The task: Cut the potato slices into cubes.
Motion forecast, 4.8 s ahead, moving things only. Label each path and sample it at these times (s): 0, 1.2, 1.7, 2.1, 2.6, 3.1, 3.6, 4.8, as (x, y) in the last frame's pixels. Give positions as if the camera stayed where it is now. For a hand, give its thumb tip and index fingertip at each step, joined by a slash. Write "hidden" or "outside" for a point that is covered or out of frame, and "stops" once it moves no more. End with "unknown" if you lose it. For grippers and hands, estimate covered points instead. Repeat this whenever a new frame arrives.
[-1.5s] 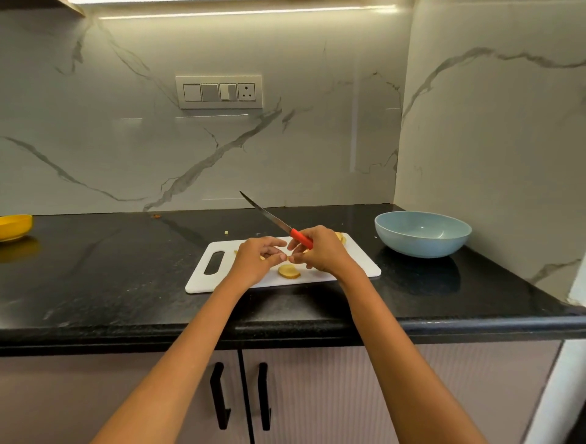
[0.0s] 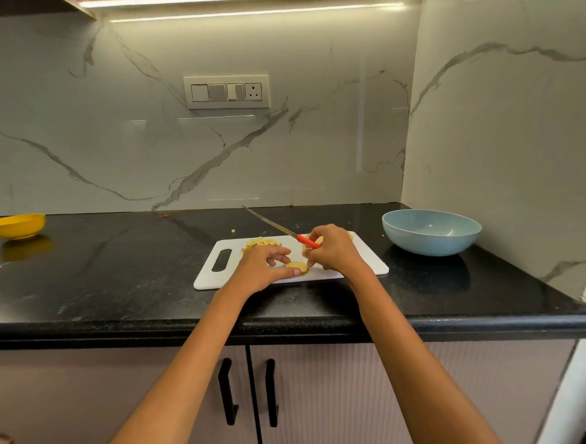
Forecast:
red-handled knife: (285, 230) (303, 268) (301, 266) (304, 269) (308, 264) (302, 269) (300, 267) (298, 255)
round potato slice: (296, 267) (297, 267) (301, 269) (302, 268) (298, 267) (298, 268) (298, 266) (279, 266)
left hand: (300, 267)/(291, 247) (295, 268)/(293, 265) (299, 269)/(296, 265) (299, 268)/(297, 265) (284, 258)/(287, 254) (291, 266)/(292, 264) (291, 266)/(292, 266) (283, 267)/(279, 254)
right hand: (301, 251)/(305, 241) (309, 282)/(313, 272) (312, 276)/(309, 267) (314, 278)/(313, 272) (316, 282)/(317, 273) (313, 283)/(313, 275) (312, 279)/(311, 273) (313, 262)/(314, 267)

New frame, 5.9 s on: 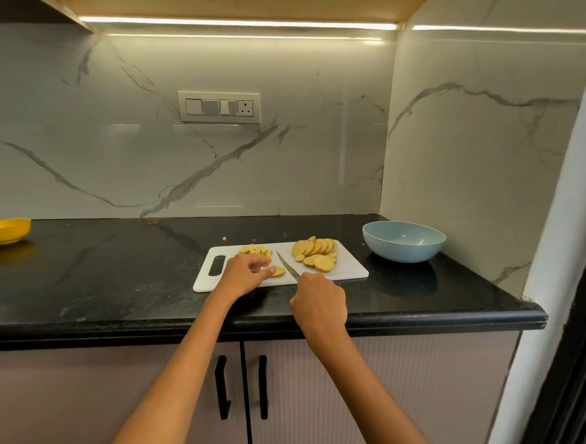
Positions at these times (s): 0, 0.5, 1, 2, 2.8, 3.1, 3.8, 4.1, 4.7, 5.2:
red-handled knife: (293, 272) (284, 271) (283, 272) (276, 272) (280, 275) (281, 271) (289, 271) (292, 269) (290, 272) (281, 277)
left hand: (275, 268)/(270, 258) (273, 271)/(273, 266) (272, 271)/(273, 268) (269, 271)/(269, 266) (269, 269)/(265, 262) (269, 267)/(273, 267) (267, 267)/(265, 259) (269, 269)/(270, 263) (257, 266)/(266, 264) (268, 271)/(266, 266)
right hand: (300, 285)/(301, 281) (290, 281)/(291, 275) (290, 280)/(288, 272) (283, 282)/(282, 276) (289, 284)/(289, 280) (292, 272)/(289, 266) (298, 282)/(298, 277) (299, 282)/(300, 273) (297, 287)/(299, 279) (288, 284)/(289, 274)

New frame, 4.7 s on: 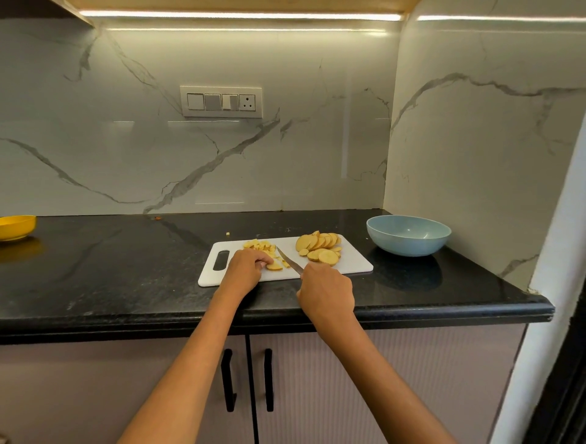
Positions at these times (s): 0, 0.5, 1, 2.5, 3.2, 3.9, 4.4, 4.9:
red-handled knife: (295, 265) (286, 270) (285, 270) (286, 271) (299, 216) (305, 194) (307, 192) (312, 190)
left hand: (261, 260)/(270, 258) (273, 265)/(271, 261) (273, 265)/(270, 261) (268, 265)/(265, 265) (282, 258)/(280, 250) (267, 229)/(273, 232) (273, 236)/(279, 240) (266, 250)/(271, 244)
right hand: (302, 280)/(304, 273) (293, 277)/(294, 268) (295, 282)/(295, 275) (295, 275)/(299, 275) (307, 228)/(310, 213) (310, 203)/(314, 191) (312, 200)/(316, 189) (316, 198)/(321, 188)

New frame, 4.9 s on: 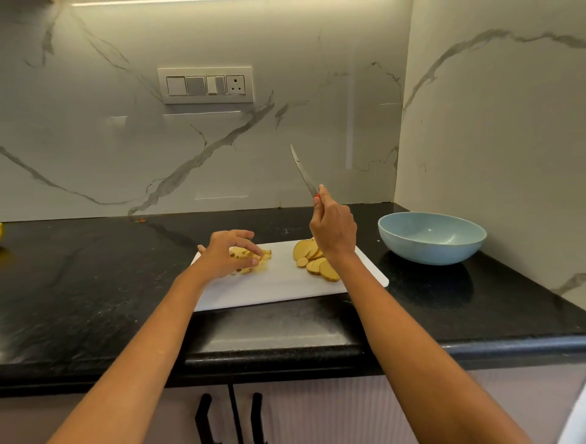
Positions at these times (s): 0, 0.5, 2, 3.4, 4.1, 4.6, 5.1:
red-handled knife: (310, 186) (310, 185) (297, 250) (297, 282) (294, 279) (310, 261) (308, 261)
small potato slice: (302, 262) (302, 262) (289, 275) (291, 276) stops
left hand: (256, 260)/(262, 253) (252, 236)/(257, 231) (289, 275)/(297, 274) (289, 274)/(288, 274) (290, 275)/(289, 277) (279, 272)/(287, 265) (287, 277)/(294, 273)
right hand: (316, 196)/(322, 183) (315, 194)/(321, 181) (312, 259)/(306, 249) (306, 299)/(305, 289) (307, 291)/(303, 282) (317, 281)/(320, 260) (318, 281)/(317, 250)

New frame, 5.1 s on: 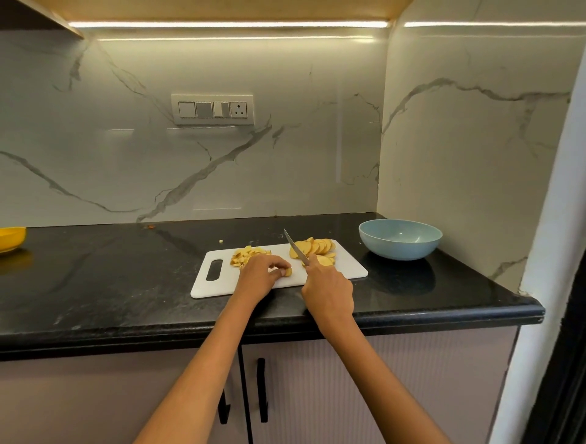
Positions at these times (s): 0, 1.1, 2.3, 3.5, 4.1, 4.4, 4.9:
red-handled knife: (301, 255) (291, 271) (291, 270) (302, 238) (303, 225) (302, 217) (312, 202)
left hand: (284, 269)/(289, 266) (285, 268)/(282, 268) (283, 267)/(282, 267) (278, 265)/(283, 263) (280, 264)/(277, 261) (278, 259)/(276, 256) (265, 228)/(271, 223)
right hand: (309, 269)/(309, 246) (296, 286)/(298, 272) (303, 278)/(301, 274) (311, 253)/(311, 229) (311, 241)/(313, 216) (313, 230)/(314, 208) (322, 213)/(325, 196)

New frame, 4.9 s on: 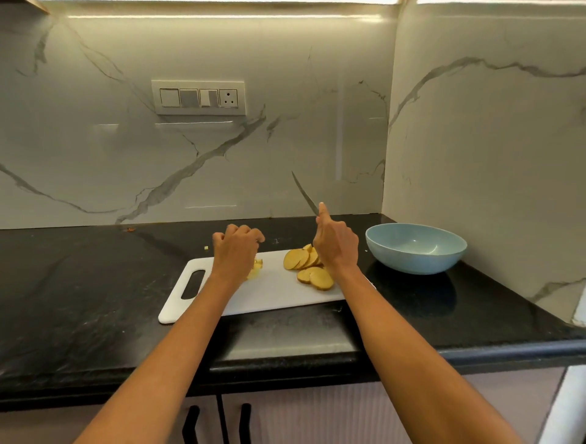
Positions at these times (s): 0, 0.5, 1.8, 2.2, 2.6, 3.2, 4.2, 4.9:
red-handled knife: (311, 204) (313, 204) (294, 272) (285, 287) (278, 286) (289, 284) (278, 290) (275, 293)
round potato slice: (292, 259) (290, 259) (276, 285) stops
left hand: (255, 236)/(263, 229) (290, 263)/(291, 246) (270, 278)/(268, 272) (271, 281)/(267, 277) (271, 283)/(270, 280) (260, 278)/(262, 272) (264, 284)/(265, 280) (261, 282)/(263, 279)
right hand: (322, 218)/(327, 198) (322, 217)/(327, 197) (306, 282)/(300, 275) (293, 303)/(295, 293) (291, 295)/(288, 290) (299, 305)/(298, 291) (291, 304)/(288, 296) (286, 305)/(285, 294)

